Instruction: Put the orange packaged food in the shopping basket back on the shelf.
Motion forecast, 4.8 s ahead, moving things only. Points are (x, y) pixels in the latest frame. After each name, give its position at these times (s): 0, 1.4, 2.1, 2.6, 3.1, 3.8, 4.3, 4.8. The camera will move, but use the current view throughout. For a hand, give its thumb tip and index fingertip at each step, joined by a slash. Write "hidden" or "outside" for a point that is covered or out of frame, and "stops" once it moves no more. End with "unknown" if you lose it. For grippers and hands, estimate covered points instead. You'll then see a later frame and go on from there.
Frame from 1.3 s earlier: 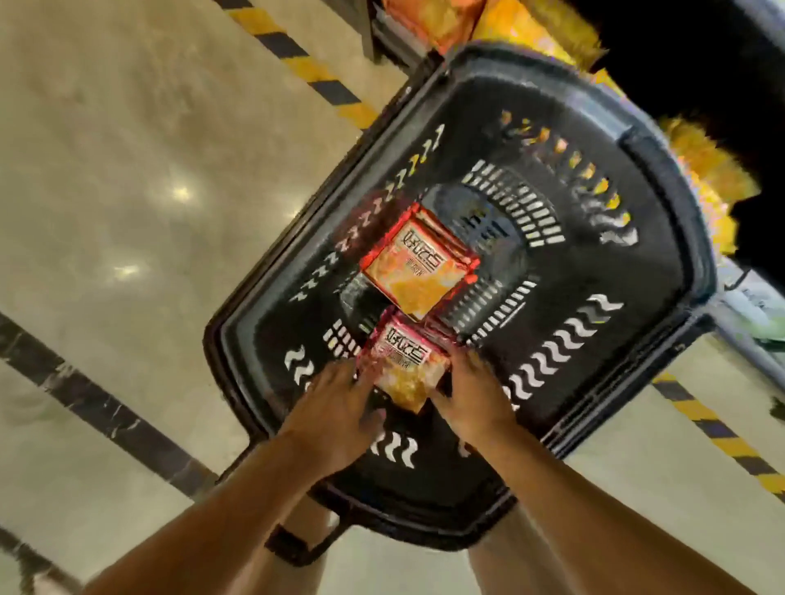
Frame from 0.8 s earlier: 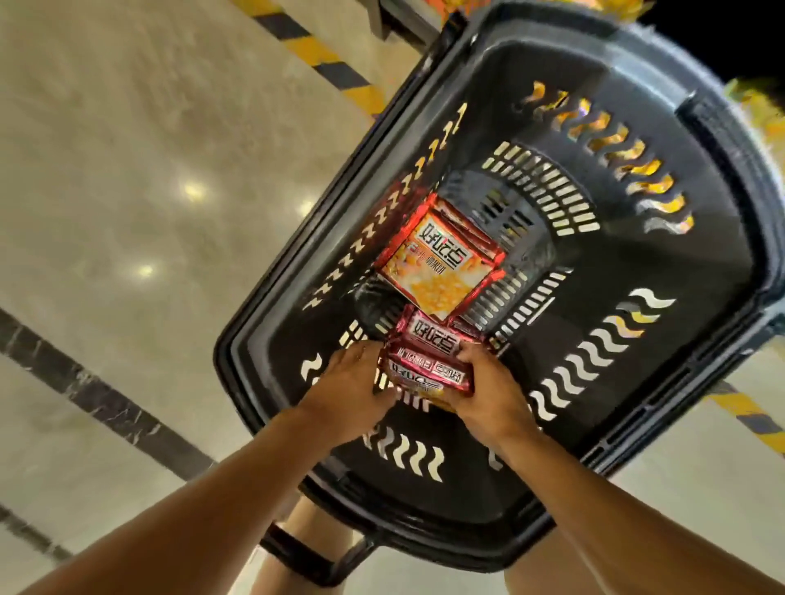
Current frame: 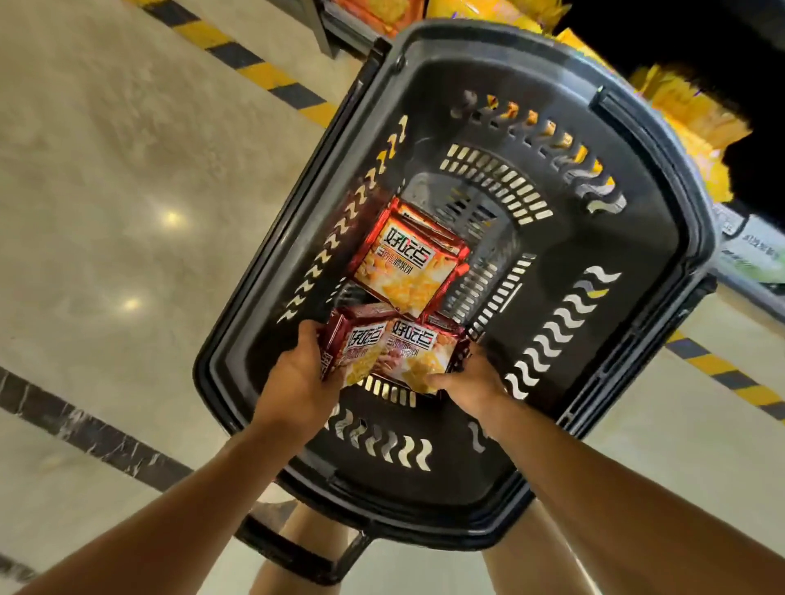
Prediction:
maroon cracker packet: (357, 343) (277, 438) hidden hidden hidden hidden hidden hidden
maroon cracker packet: (417, 352) (497, 429) hidden hidden hidden hidden hidden hidden
left hand: (348, 364)/(328, 329) (277, 470)/(244, 374) unknown
right hand: (419, 383)/(449, 349) (521, 450)/(560, 402) unknown

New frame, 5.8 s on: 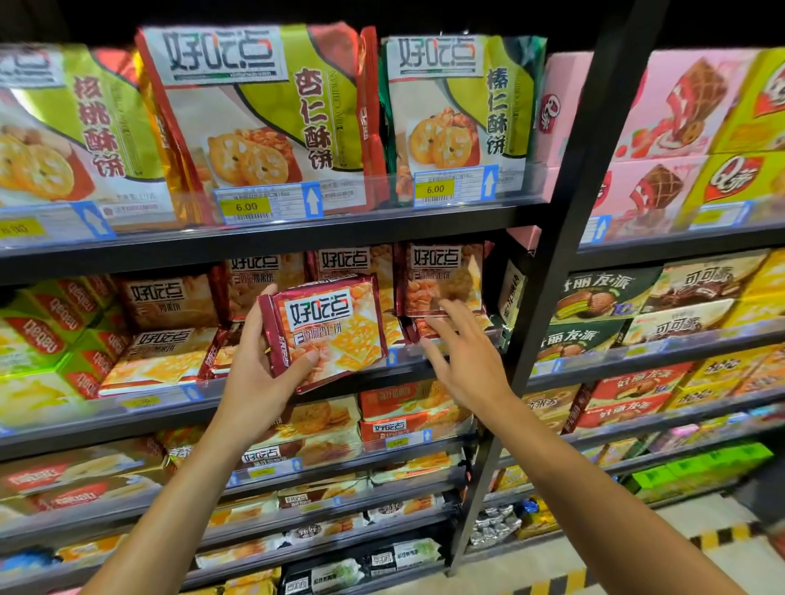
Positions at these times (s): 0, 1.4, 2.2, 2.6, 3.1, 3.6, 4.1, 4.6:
maroon cracker packet: (325, 330) (358, 288) (352, 292) (352, 292) hidden hidden hidden hidden
left hand: (319, 353)/(278, 287) (402, 342)/(393, 303) (313, 544)/(290, 494) outside unknown
right hand: (428, 338)/(431, 318) (426, 334)/(429, 307) (384, 509)/(356, 473) outside outside outside outside outside

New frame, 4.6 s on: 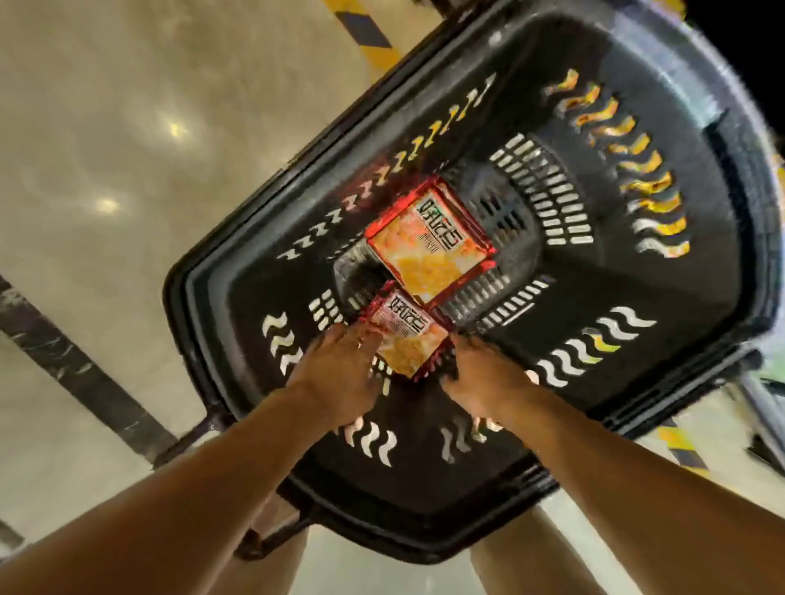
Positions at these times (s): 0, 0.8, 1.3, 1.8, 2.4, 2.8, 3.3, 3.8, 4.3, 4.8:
maroon cracker packet: (405, 330) (391, 346) (389, 390) (359, 336) (369, 324) (366, 329) (311, 409) hidden hidden hidden
maroon cracker packet: hidden (418, 318) (418, 318) (418, 318) (418, 327) (421, 333) (556, 521) hidden hidden hidden
left hand: (381, 372)/(383, 326) (372, 365)/(364, 310) (351, 425)/(358, 349) (361, 357)/(326, 315) (349, 333)/(343, 295) (348, 341)/(340, 310) (293, 459)/(260, 329) unknown
right hand: (439, 374)/(455, 331) (403, 366)/(416, 334) (433, 414)/(437, 359) (457, 379)/(476, 329) (409, 343)/(442, 315) (415, 346)/(443, 334) (538, 470)/(570, 454) unknown

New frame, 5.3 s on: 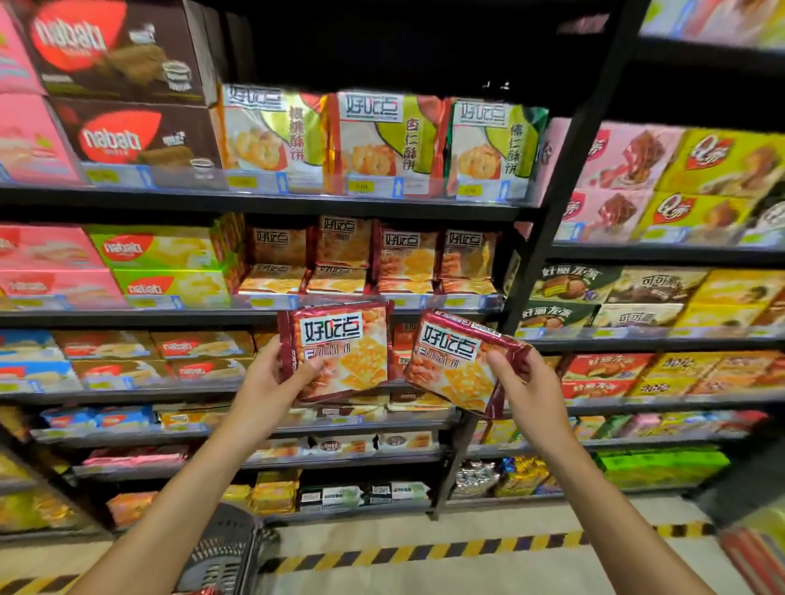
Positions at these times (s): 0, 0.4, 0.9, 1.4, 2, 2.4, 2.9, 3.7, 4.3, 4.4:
maroon cracker packet: (337, 350) (355, 300) (372, 277) (384, 275) (395, 267) (409, 266) stops
maroon cracker packet: (462, 362) (459, 307) (469, 262) (471, 268) stops
left hand: (322, 359)/(316, 335) (342, 302)/(337, 286) (363, 279)/(356, 265) (375, 280)/(369, 265) (387, 274)/(380, 260) (398, 266)/(386, 256) (432, 301)/(433, 264) (417, 310)/(415, 279) (256, 494)/(244, 457) (187, 581)/(175, 540)
right hand: (493, 354)/(489, 350) (479, 302)/(478, 301) (484, 252)/(490, 236) (473, 283)/(503, 256) (449, 309)/(461, 280) (449, 310)/(460, 282) (451, 294)/(460, 264) (459, 311)/(457, 284) (330, 432)/(315, 408) (278, 484)/(267, 453)

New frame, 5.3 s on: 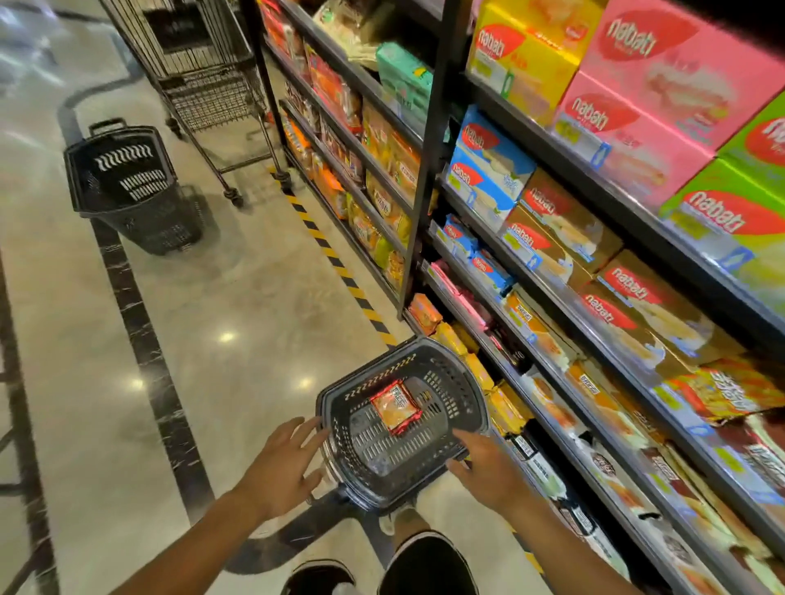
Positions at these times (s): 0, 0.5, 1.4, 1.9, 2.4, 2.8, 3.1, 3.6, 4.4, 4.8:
orange-red cracker packet: (395, 406) (395, 406) (393, 406) (387, 424) (379, 419) (367, 423) (367, 421) (367, 406) (361, 401) (510, 582)
orange-red cracker packet: hidden hidden hidden (398, 395) (398, 395) (398, 406) (399, 402) (420, 408) (470, 472) outside
left hand: (317, 486)/(321, 447) (366, 410)/(362, 400) (369, 434)/(369, 417) (376, 424)/(372, 408) (378, 422)/(374, 412) (366, 423)/(362, 414) (366, 425)/(362, 414) (366, 407)/(359, 399) (352, 401)/(351, 380) (485, 575)/(493, 539)
right hand: (447, 459)/(455, 427) (427, 429)/(437, 412) (395, 416)/(411, 403) (395, 427)/(401, 415) (402, 419)/(410, 413) (396, 407)/(420, 419) (397, 406)/(406, 411) (421, 411)/(430, 410) (486, 486)/(494, 477) outside

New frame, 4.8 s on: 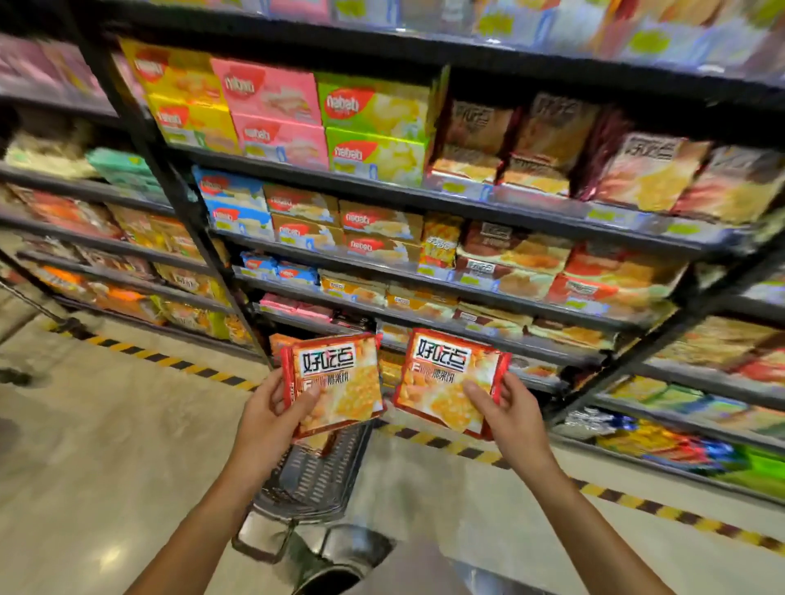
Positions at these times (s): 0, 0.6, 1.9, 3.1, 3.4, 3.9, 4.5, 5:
orange-red cracker packet: (332, 384) (500, 301) (449, 167) (462, 156) (476, 141) (470, 135) (475, 127) (475, 127)
orange-red cracker packet: (450, 380) (671, 339) (546, 130) (546, 137) stops
left hand: (318, 392)/(313, 373) (496, 303)/(485, 280) (436, 163)/(433, 146) (450, 152)/(444, 133) (458, 137)/(446, 110) (467, 149)/(446, 126) (487, 175)/(480, 163) (483, 177)/(482, 161)
right hand: (467, 388)/(474, 371) (700, 352)/(706, 337) (565, 128)/(576, 117) (500, 170)/(509, 143) (496, 159)/(520, 134) (498, 149)/(505, 150) (515, 179)/(527, 173) (512, 183)/(525, 170)

